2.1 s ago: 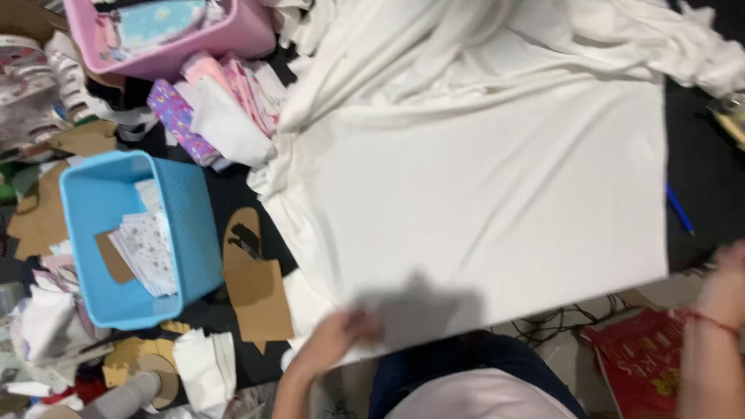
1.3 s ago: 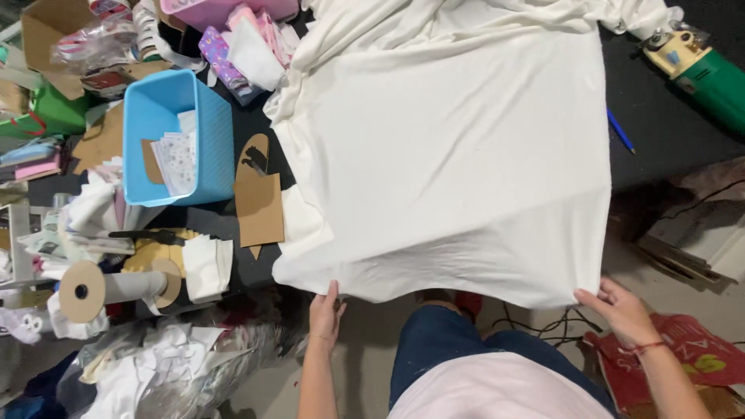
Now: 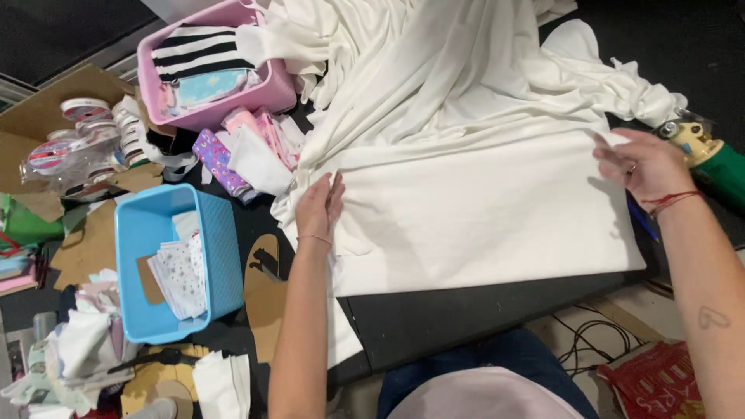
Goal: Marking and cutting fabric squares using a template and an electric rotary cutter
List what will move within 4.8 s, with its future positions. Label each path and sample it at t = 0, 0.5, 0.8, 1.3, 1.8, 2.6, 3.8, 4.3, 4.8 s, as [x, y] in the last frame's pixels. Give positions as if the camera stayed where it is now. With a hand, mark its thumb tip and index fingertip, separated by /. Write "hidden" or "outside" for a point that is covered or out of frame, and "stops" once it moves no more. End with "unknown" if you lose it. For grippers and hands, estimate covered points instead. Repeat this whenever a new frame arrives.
left hand: [325, 180]/[330, 174] [350, 173]/[323, 172] [459, 191]/[461, 175] [456, 187]/[454, 157] [491, 194]/[489, 166] [377, 295]/[369, 285] [332, 168]/[329, 168] [385, 276]/[373, 269] [337, 257]/[337, 254]
right hand: [616, 150]/[614, 133] [614, 128]/[621, 107] [626, 168]/[617, 154] [540, 157]/[545, 123] [494, 185]/[496, 155] [621, 273]/[611, 260] [604, 258]/[602, 247] [617, 250]/[612, 248] [639, 201]/[629, 196]

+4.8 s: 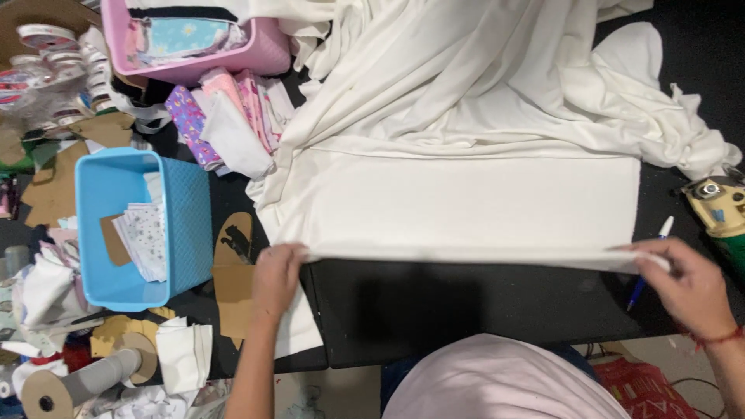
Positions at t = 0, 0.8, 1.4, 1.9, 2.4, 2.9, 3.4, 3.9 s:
large white fabric: [471, 134] [478, 108] [464, 108] stops
square cardboard template: [236, 303] [236, 303] [236, 303] [236, 303] [216, 295] [585, 205] [581, 196] [593, 194]
blue pen with white cap: [647, 270] [647, 270] hidden hidden [637, 278] [686, 212] [669, 183] [691, 181]
left hand: [302, 254]/[304, 250] [324, 141]/[323, 137] [402, 197]/[382, 158] [360, 268]/[336, 248] [221, 319]/[205, 296] [594, 250]/[621, 243] [591, 237]/[598, 229] [610, 217]/[623, 200]
right hand: [642, 263]/[632, 253] [631, 175]/[648, 143] [599, 211]/[634, 182] [558, 243]/[577, 249] [636, 237]/[631, 263] [632, 205]/[639, 197] [624, 192]/[638, 179] [640, 186]/[659, 173]

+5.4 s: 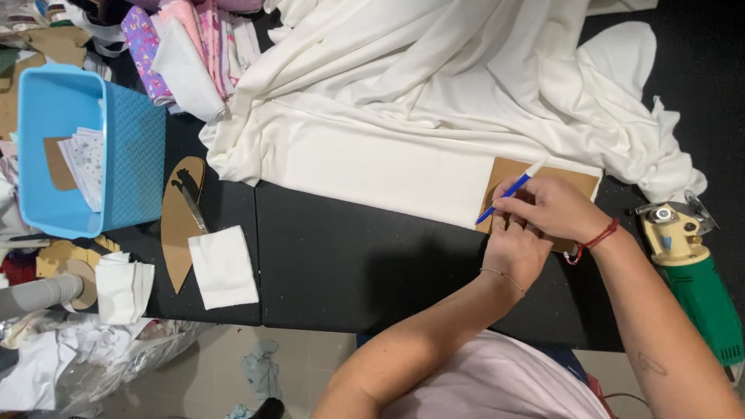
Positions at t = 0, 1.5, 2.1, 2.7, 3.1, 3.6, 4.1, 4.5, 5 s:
square cardboard template: [538, 198] [425, 181] [444, 182] [442, 182] stops
blue pen with white cap: [512, 190] [568, 168] [514, 172] [503, 164] [534, 143] [441, 151] [530, 165] [397, 166] [421, 120]
left hand: [547, 235]/[551, 219] [387, 185]/[373, 182] [409, 187]/[393, 177] [438, 193]/[438, 180] [482, 208]/[451, 153] [461, 193]/[444, 150] [466, 197]/[444, 167] [441, 217]/[441, 199] [424, 207]/[411, 191]
right hand: [496, 204]/[493, 199] [549, 177]/[549, 166] [497, 187]/[500, 168] [485, 181]/[492, 166] [526, 133]/[530, 156] [432, 149]/[423, 146] [518, 154]/[509, 150] [380, 189]/[382, 184] [402, 128]/[406, 129]

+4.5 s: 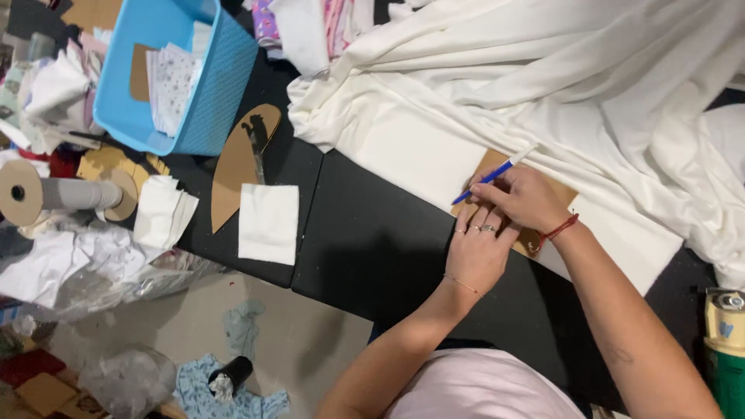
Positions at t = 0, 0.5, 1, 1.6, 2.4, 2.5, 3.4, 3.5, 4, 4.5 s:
square cardboard template: [514, 204] [514, 204] [489, 187] [435, 164] [438, 163] [437, 164] [437, 164] [437, 164] [437, 164] [412, 190]
blue pen with white cap: [495, 173] [535, 134] [606, 239] [556, 216] [502, 176] [508, 163] [453, 94] [463, 114] [534, 173] [559, 312]
left hand: [512, 236]/[521, 218] [502, 221]/[495, 202] [450, 191]/[446, 160] [397, 155]/[386, 122] [427, 185]/[430, 156] [425, 189]/[428, 155] [434, 187]/[430, 161] [431, 187]/[426, 137] [428, 191]/[429, 133] [388, 193]/[385, 162]
right hand: [471, 191]/[470, 186] [512, 137]/[512, 140] [572, 245]/[577, 238] [519, 221]/[522, 214] [470, 162]/[467, 163] [475, 146]/[463, 154] [406, 94]/[415, 91] [422, 104]/[426, 102] [496, 152]/[498, 150] [542, 322]/[555, 339]

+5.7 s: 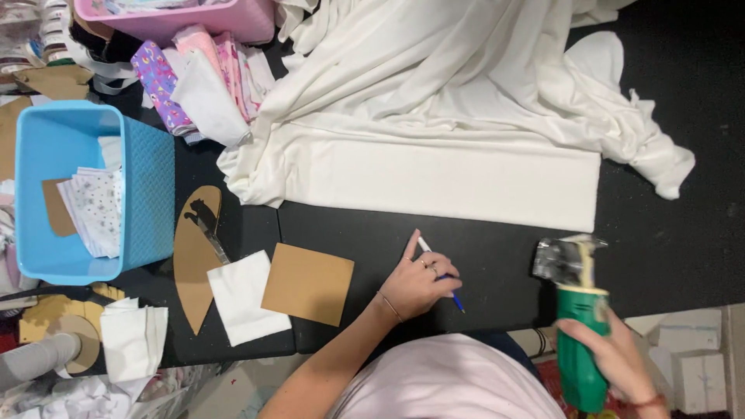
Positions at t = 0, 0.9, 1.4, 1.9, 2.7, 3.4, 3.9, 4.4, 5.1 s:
blue pen with white cap: [440, 274] [414, 286] stops
green electric rotary cutter: [580, 326] [524, 270] [527, 220] [541, 265] [685, 176] [651, 149] [604, 142] [574, 138] [536, 129]
left hand: [455, 291]/[458, 283] [476, 244]/[478, 223] [474, 245]/[477, 223] [474, 244]/[474, 219] [597, 221]/[597, 194] [592, 214]/[596, 186] [592, 215]/[597, 185] [582, 210]/[587, 198] [495, 191]/[494, 174]
right hand: [563, 322]/[572, 316] [493, 256]/[518, 261] [494, 206]/[519, 202] [507, 258]/[525, 244] [695, 203]/[680, 159] [672, 172]/[632, 133] [624, 166]/[591, 126] [586, 161]/[566, 130] [546, 154]/[526, 126]

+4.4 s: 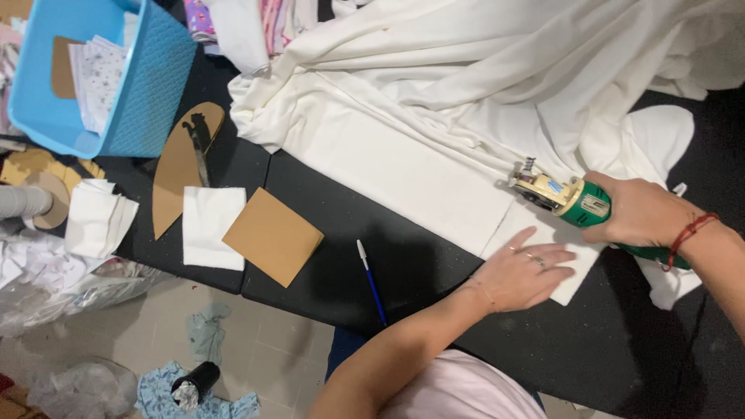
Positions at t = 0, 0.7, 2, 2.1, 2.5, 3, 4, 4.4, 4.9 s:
green electric rotary cutter: [590, 206] [549, 181] [415, 118] [404, 112] [372, 99] [414, 235] [268, 214] [287, 185] [304, 143]
left hand: [558, 283]/[570, 274] [481, 229]/[487, 212] [357, 183]/[370, 172] [315, 163]/[327, 152] [308, 132]/[308, 128] [310, 133]/[328, 114] [284, 143]/[281, 118] [282, 142]/[281, 116] [277, 137]/[281, 115]
right hand: [585, 238]/[582, 197] [548, 214]/[544, 176] [410, 145]/[419, 117] [400, 141]/[405, 108] [362, 125]/[374, 75] [392, 253]/[423, 210] [242, 184]/[296, 210] [261, 155]/[315, 185] [267, 113]/[329, 142]

